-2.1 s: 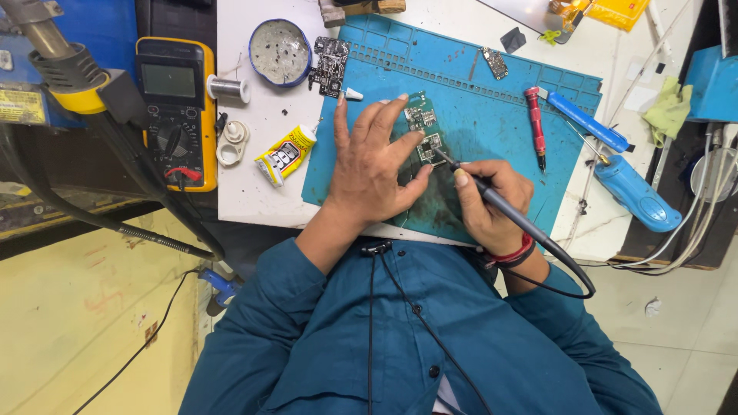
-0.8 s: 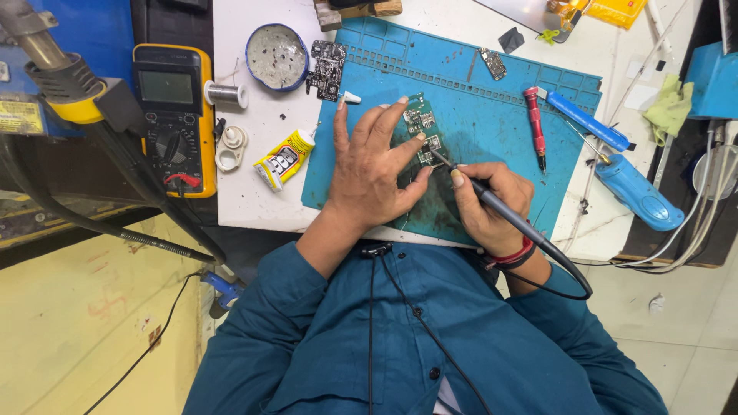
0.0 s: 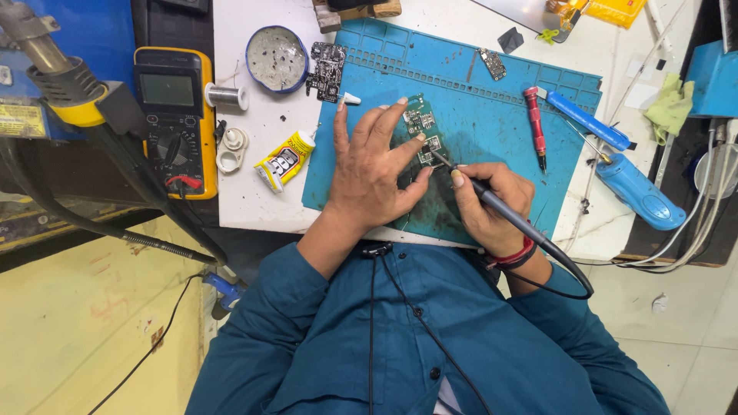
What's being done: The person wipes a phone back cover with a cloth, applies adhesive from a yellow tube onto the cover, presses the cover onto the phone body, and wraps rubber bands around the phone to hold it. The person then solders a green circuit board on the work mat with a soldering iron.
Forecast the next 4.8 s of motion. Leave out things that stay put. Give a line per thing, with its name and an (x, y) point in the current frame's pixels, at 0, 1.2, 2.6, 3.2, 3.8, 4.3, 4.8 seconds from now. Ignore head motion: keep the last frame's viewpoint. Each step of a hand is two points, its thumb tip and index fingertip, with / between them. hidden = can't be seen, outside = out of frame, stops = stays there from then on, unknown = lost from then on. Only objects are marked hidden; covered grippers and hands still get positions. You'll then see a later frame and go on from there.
green circuit board: (423, 133) (423, 133) (423, 132) (424, 132) (435, 127) (445, 136) (446, 138)
grey soldering iron: (496, 204) (495, 203) (496, 202) (502, 202) (524, 186) (494, 200) (492, 203)
left hand: (427, 174)/(420, 142) (427, 175)/(419, 143) (427, 175)/(419, 142) (426, 174)/(419, 142) (430, 169)/(427, 115) (420, 166)/(419, 123) (420, 166)/(420, 127)
right hand: (456, 172)/(464, 168) (456, 172)/(464, 168) (456, 170)/(464, 168) (463, 169)/(470, 164) (489, 161)/(497, 147) (454, 166)/(461, 165) (454, 167)/(462, 168)

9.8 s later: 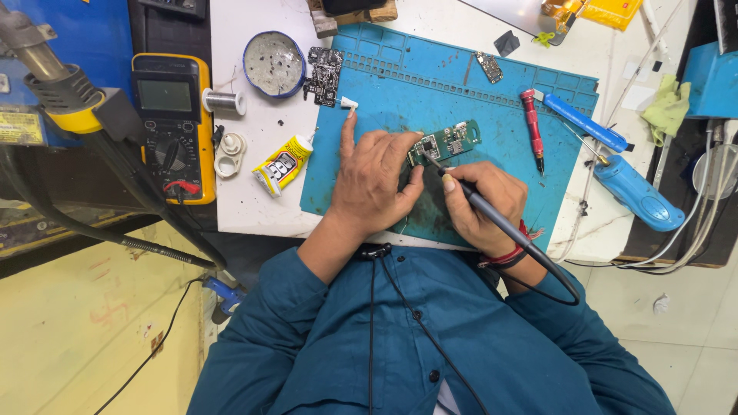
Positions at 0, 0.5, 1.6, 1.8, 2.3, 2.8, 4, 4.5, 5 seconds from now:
green circuit board: (444, 143) (444, 143) (444, 143) (444, 143) (444, 143) (444, 143) (425, 155) (426, 162) (426, 162)
grey soldering iron: (482, 206) (480, 206) (478, 203) (478, 203) (473, 204) (472, 204) (498, 192) (487, 196) (486, 197)
left hand: (419, 170)/(417, 134) (419, 170)/(417, 134) (419, 169)/(417, 133) (419, 169)/(418, 133) (419, 170)/(418, 134) (419, 169)/(418, 132) (433, 185)/(414, 118) (431, 195)/(424, 125) (432, 194)/(424, 126)
right hand: (446, 175)/(453, 174) (443, 177)/(451, 175) (441, 177)/(448, 170) (441, 177)/(449, 170) (437, 178)/(446, 167) (435, 177)/(446, 166) (457, 165)/(469, 155) (454, 166)/(461, 161) (454, 166)/(460, 163)

